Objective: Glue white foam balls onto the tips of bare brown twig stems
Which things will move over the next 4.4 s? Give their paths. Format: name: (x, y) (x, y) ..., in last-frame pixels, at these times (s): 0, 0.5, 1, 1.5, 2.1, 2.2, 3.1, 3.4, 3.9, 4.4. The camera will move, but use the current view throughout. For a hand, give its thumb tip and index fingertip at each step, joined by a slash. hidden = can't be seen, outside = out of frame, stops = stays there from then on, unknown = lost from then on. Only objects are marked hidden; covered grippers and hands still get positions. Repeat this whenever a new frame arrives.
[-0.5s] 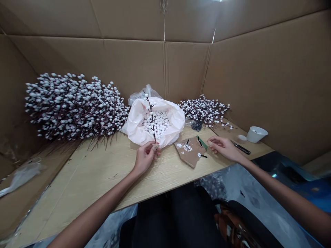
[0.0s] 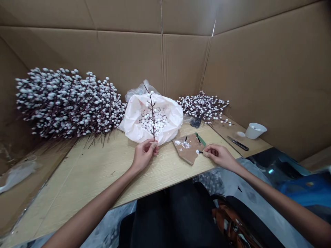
brown twig stem with white balls: (153, 117) (153, 116) (153, 116) (147, 117) (149, 117) (150, 117) (151, 117) (152, 117) (152, 116) (160, 119)
small black glue applicator stick: (202, 152) (206, 144) (204, 132) (176, 123) (156, 126) (156, 127) (158, 127) (157, 128) (167, 115) (168, 113)
right hand: (204, 154)/(205, 155) (208, 146)/(212, 148) (207, 139)/(203, 132) (179, 121)/(176, 121) (161, 126)/(157, 128) (160, 126)/(157, 129) (162, 126)/(160, 127) (160, 127)/(159, 128) (170, 115)/(169, 113) (171, 113)/(171, 112)

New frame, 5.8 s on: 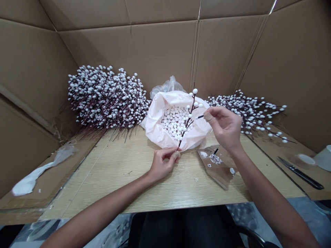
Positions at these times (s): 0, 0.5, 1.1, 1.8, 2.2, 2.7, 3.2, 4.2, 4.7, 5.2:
brown twig stem with white balls: (188, 121) (187, 121) (186, 119) (194, 126) stops
small black glue applicator stick: (201, 116) (201, 117) (211, 110) (218, 106) (219, 107) (218, 107) (218, 107) (216, 108) (216, 108) (239, 100)
right hand: (205, 116)/(205, 115) (205, 115)/(206, 115) (217, 110)/(217, 110) (223, 109)/(223, 108) (225, 110)/(223, 109) (224, 110)/(223, 110) (223, 110)/(222, 110) (221, 111)/(220, 110) (221, 110)/(220, 110) (243, 99)/(246, 96)

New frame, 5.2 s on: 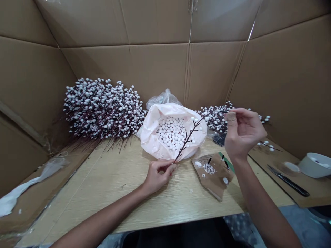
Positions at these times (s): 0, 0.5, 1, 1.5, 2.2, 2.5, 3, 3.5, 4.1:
brown twig stem with white balls: (188, 138) (188, 137) (188, 137) (188, 137) (188, 137) (188, 137) (188, 137) (188, 137) (186, 131)
small black glue applicator stick: (225, 114) (226, 111) (225, 111) (227, 108) (225, 108) (225, 109) (226, 109) (225, 108) (224, 131)
right hand: (228, 114)/(231, 112) (228, 111)/(229, 109) (226, 111)/(227, 109) (229, 111)/(229, 109) (227, 112)/(227, 110) (226, 112)/(227, 110) (227, 112)/(227, 110) (226, 113)/(226, 109) (226, 132)/(226, 129)

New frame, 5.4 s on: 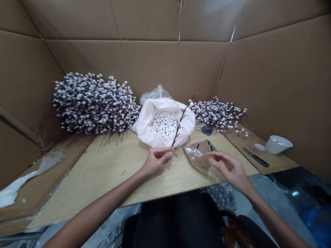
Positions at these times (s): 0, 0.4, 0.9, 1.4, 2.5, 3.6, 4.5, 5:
brown twig stem with white balls: (180, 122) (169, 122) (169, 121) (170, 114) (147, 27) (156, 39) (174, 50) (175, 53)
white foam ball: hidden hidden hidden hidden (166, 126) (168, 87) (176, 80) (174, 82)
left hand: (174, 153)/(175, 152) (171, 153)/(172, 151) (172, 154)/(172, 152) (170, 137)/(169, 135) (157, 80)/(153, 76) (161, 86)/(155, 81) (173, 92)/(165, 88) (174, 92)/(166, 88)
right hand: (211, 161)/(208, 155) (169, 152)/(168, 154) (165, 147)/(167, 148) (166, 142)/(167, 144) (164, 128)/(165, 126) (170, 87)/(166, 85) (178, 77)/(178, 81) (176, 81)/(176, 80)

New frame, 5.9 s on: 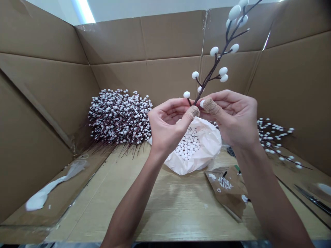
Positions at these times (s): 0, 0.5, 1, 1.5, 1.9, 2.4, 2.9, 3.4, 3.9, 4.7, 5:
brown twig stem with white balls: (211, 72) (214, 73) (215, 73) (189, 77) (175, 82) (169, 90) (158, 96) (163, 94) (168, 93) (162, 93) (164, 94)
white foam ball: (203, 103) (202, 105) (200, 106) (195, 100) (185, 96) (173, 108) (164, 120) (168, 121) (171, 122) (170, 122) (173, 124)
left hand: (202, 110)/(194, 107) (204, 110)/(196, 108) (202, 111)/(195, 107) (193, 106)/(185, 104) (186, 103)/(178, 103) (152, 99)/(155, 94) (161, 101)/(155, 93) (168, 104)/(161, 92) (175, 105)/(167, 99) (170, 104)/(160, 100) (172, 106)/(163, 101)
right hand: (205, 103)/(205, 102) (203, 106)/(204, 104) (201, 106)/(202, 104) (205, 104)/(194, 103) (181, 130)/(179, 117) (172, 139)/(177, 135) (163, 148)/(168, 144) (164, 148)/(167, 146) (163, 149)/(167, 145) (183, 148)/(179, 148) (183, 150)/(179, 150)

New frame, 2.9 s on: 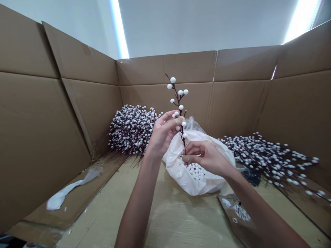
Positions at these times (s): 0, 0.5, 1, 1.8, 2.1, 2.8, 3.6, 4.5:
brown twig stem with white balls: (180, 116) (185, 114) (189, 114) (185, 114) (188, 115) (197, 118) (207, 119) (209, 118)
white foam ball: (184, 136) (187, 137) (191, 138) (191, 138) (193, 140) (199, 145) hidden hidden
white foam ball: hidden hidden hidden hidden hidden (211, 133) (225, 124) (220, 126)
left hand: (185, 120)/(178, 113) (191, 123)/(184, 113) (196, 124)/(189, 118) (192, 123)/(183, 119) (194, 125)/(186, 120) (204, 130)/(195, 125) (217, 135)/(202, 130) (218, 135)/(204, 128)
right hand: (181, 161)/(185, 158) (181, 161)/(184, 159) (181, 161)/(184, 159) (196, 165)/(192, 164) (195, 167)/(192, 166) (211, 141)/(207, 132) (229, 120)/(225, 125) (223, 123)/(221, 126)

